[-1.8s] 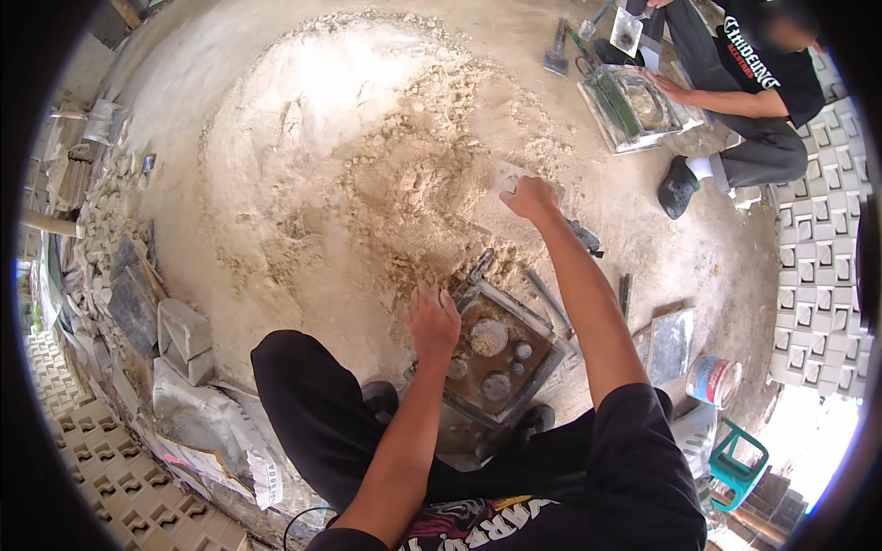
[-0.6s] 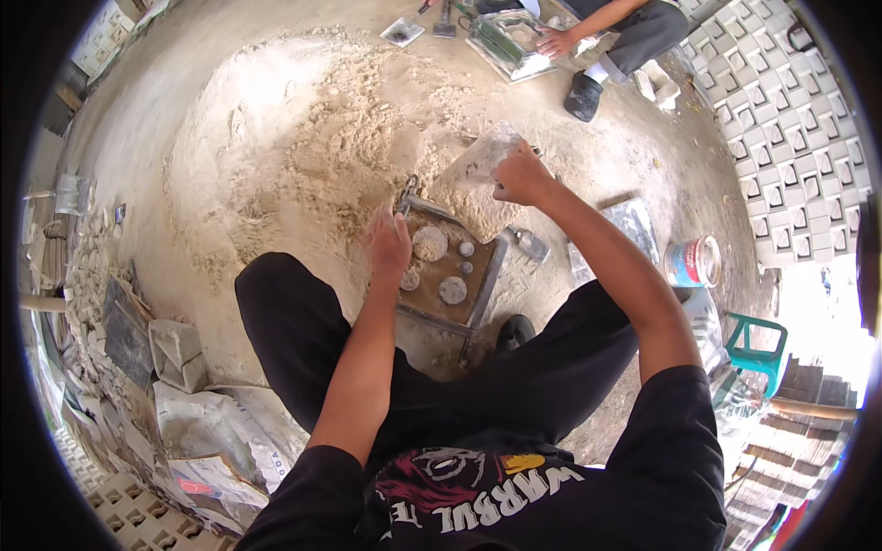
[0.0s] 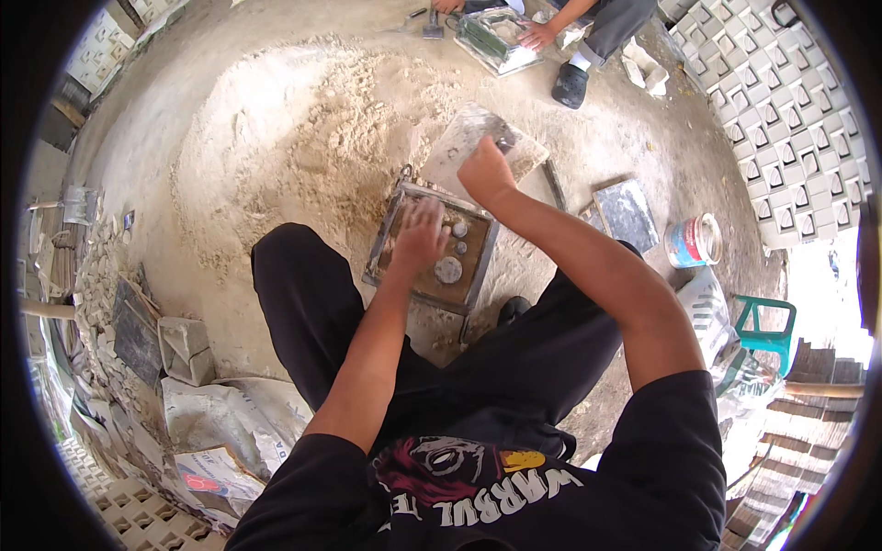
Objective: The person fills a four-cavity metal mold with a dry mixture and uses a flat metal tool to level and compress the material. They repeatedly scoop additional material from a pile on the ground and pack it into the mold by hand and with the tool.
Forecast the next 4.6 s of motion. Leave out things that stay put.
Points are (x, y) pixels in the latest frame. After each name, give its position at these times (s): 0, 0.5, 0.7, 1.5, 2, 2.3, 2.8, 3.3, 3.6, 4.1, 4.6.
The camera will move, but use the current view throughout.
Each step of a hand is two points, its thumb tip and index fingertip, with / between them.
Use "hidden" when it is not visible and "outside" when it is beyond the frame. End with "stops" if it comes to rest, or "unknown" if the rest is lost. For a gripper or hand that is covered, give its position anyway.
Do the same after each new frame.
flat rectangular metal trowel: (482, 154) (507, 168) (514, 170) (490, 158) (448, 141) (432, 137) (423, 134) (478, 163) (525, 247) (516, 269) (529, 244)
left hand: (444, 229)/(436, 206) (430, 216)/(423, 210) (453, 224)/(446, 215) (396, 189)/(386, 184) (387, 197)/(377, 203) (388, 199)/(379, 204) (387, 199)/(380, 204) (382, 192)/(379, 198) (424, 206)/(414, 191) (472, 267)/(474, 243) (469, 283)/(469, 256)
right hand: (476, 174)/(480, 172) (514, 176)/(515, 175) (517, 175)/(520, 172) (484, 162)/(495, 154) (439, 139)/(450, 133) (420, 138)/(432, 133) (413, 138)/(423, 135) (476, 168)/(489, 164) (526, 248)/(536, 241) (501, 263)/(501, 257) (519, 238)/(516, 231)

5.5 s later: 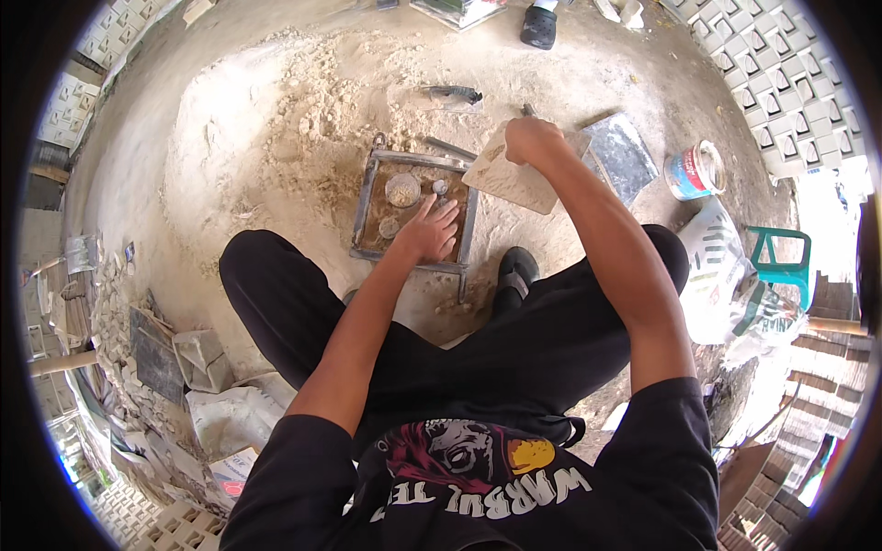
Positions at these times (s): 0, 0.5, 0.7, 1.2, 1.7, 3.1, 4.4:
flat rectangular metal trowel: (524, 165) (499, 158) (491, 144) (450, 106) (391, 106) (426, 177) (484, 159)
left hand: (453, 239)/(451, 223) (443, 246)/(449, 232) (396, 191)/(400, 182) (378, 161)/(364, 167) (380, 167)/(369, 170) (347, 185)/(362, 194) (422, 259)/(388, 240)
right hand: (520, 153)/(519, 146) (497, 148)/(496, 142) (487, 139)/(488, 133) (441, 106)/(452, 98) (381, 110)/(392, 103) (436, 175)/(444, 167) (484, 171)/(487, 173)

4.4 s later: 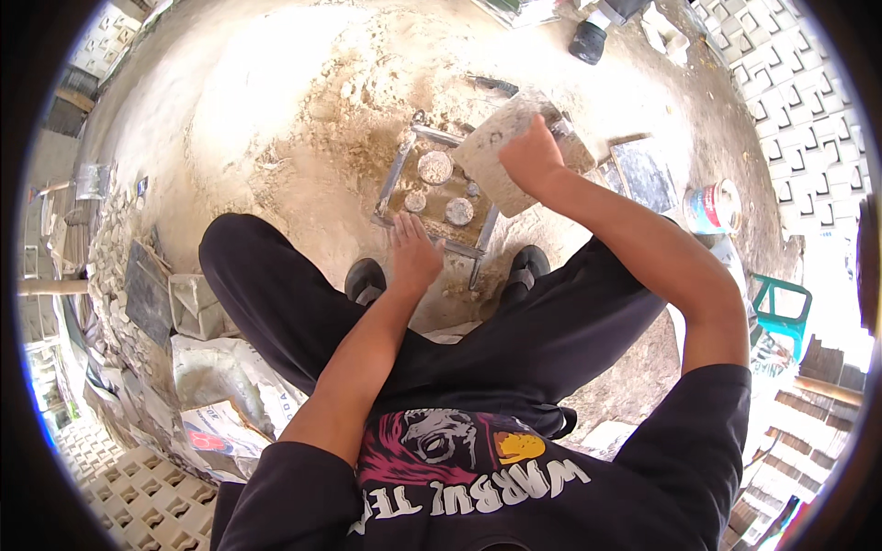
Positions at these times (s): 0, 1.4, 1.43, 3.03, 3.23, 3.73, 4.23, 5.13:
flat rectangular metal trowel: (521, 152) (535, 141) (535, 141) (425, 84) (422, 86) (445, 75) (467, 142) (469, 121)
left hand: (440, 240)/(411, 215) (462, 203)/(456, 171) (459, 200)/(452, 168) (401, 155)/(394, 160) (402, 155)/(395, 162) (399, 149)/(392, 157) (376, 159)/(383, 169) (429, 187)/(417, 179)
right hand: (519, 163)/(522, 166) (537, 143)/(544, 137) (537, 143)/(544, 137) (417, 87)/(428, 81) (414, 90)/(426, 86) (455, 73)/(469, 74) (477, 152)/(487, 148) (478, 132)/(482, 131)

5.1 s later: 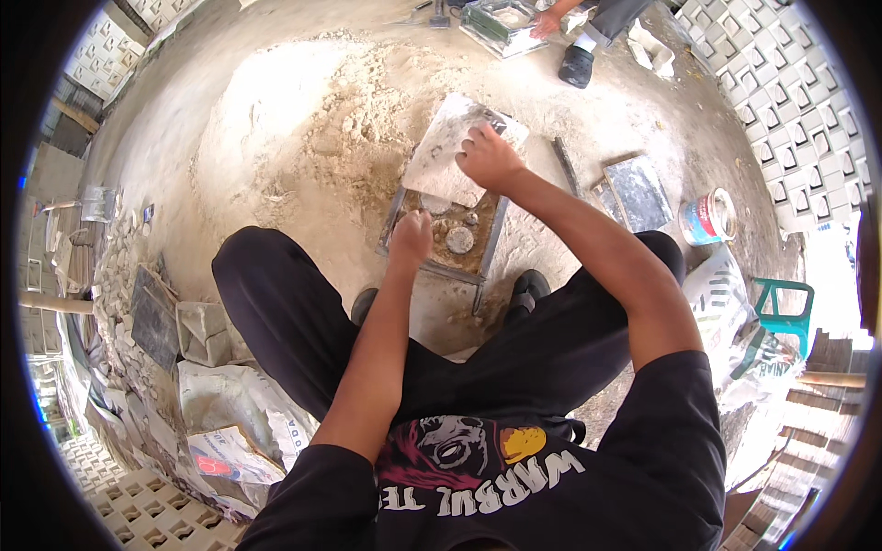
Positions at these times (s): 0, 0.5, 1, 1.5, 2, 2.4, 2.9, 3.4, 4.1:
flat rectangular metal trowel: (463, 152) (515, 142) (516, 154) (520, 158) (468, 126) (418, 111) stops
metal tamper with rod handle: (527, 207) (527, 207) (527, 207) (527, 207) (527, 207) (527, 207) (481, 183) (549, 150) (509, 174)
left hand: (427, 217)/(415, 209) (446, 236)/(445, 224) (450, 229)/(452, 219) (410, 180)/(406, 181) (405, 175)/(391, 176) (407, 182)/(396, 184) (405, 176)/(396, 178) (428, 196)/(410, 174) (451, 162)/(442, 140)
right hand: (472, 162)/(476, 160) (511, 149)/(514, 147) (514, 168)/(518, 162) (523, 151)/(538, 148) (470, 132)/(485, 128) (430, 122)/(438, 117) (475, 168)/(481, 160) (568, 86)/(559, 112) (513, 137)/(509, 169)

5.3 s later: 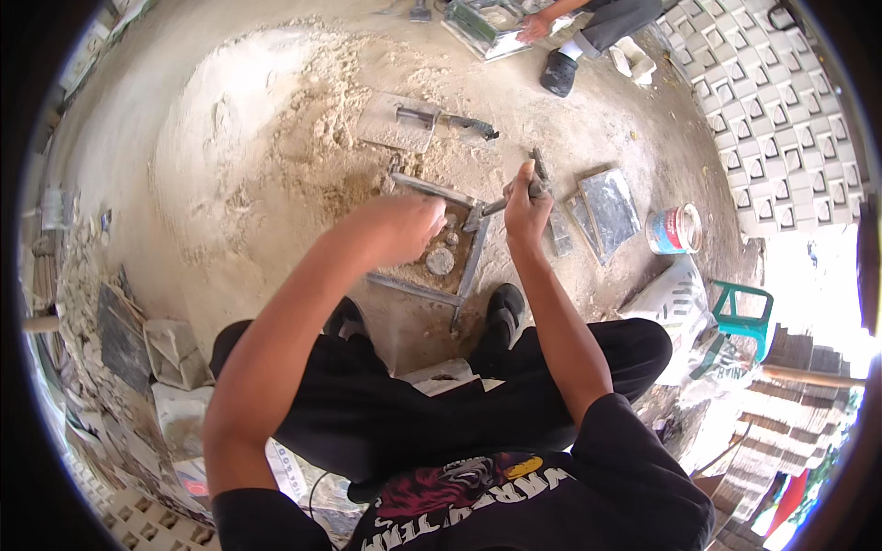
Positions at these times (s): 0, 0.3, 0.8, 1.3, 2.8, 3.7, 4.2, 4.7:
metal tamper with rod handle: (504, 202) (500, 210) (500, 216) (511, 215) (508, 198) (499, 249) (501, 277) (503, 290)
left hand: (438, 226)/(425, 225) (438, 226)/(420, 215) (433, 236)/(421, 209) (428, 221)/(411, 194) (436, 213)/(415, 189) (469, 243)/(446, 216) (471, 245)/(450, 215) (476, 241)/(454, 215)
right hand: (526, 173)/(517, 202) (516, 171)/(507, 204) (521, 174)/(509, 205) (536, 175)/(521, 207) (513, 167)/(506, 200) (512, 221)/(501, 253) (516, 247)/(500, 274) (510, 262)/(490, 289)

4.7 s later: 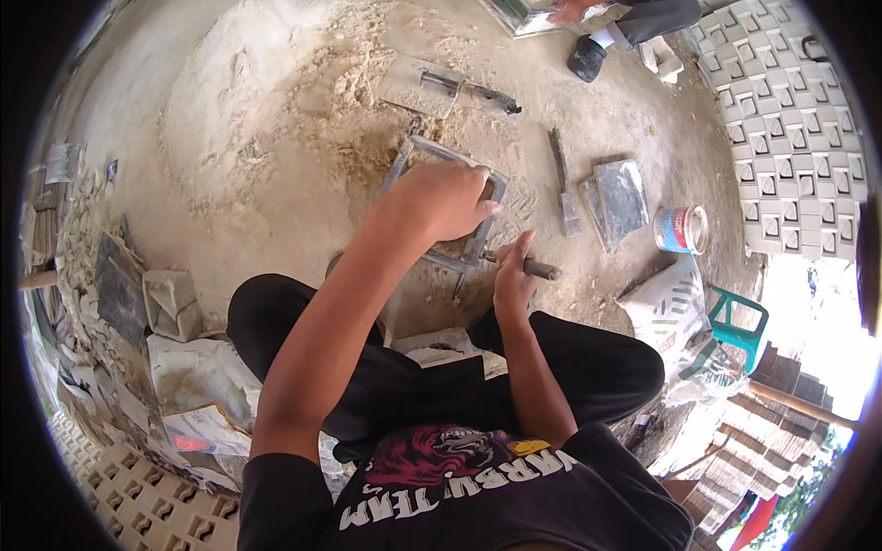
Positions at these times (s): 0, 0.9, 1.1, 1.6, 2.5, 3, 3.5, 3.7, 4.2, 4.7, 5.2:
metal tamper with rod handle: (507, 260) (501, 253) (508, 252) (506, 265) (500, 262) (506, 244) (504, 230) (508, 226) (511, 200) (515, 169) (523, 167)
right hand: (520, 231)/(497, 256) (517, 224)/(497, 252) (528, 226)/(506, 253) (523, 231)/(502, 258) (510, 232)/(497, 257) (519, 209)/(506, 224) (526, 198)/(508, 213) (523, 194)/(507, 207) (534, 167)/(515, 187) (534, 144)/(520, 170) (535, 138)/(520, 165)

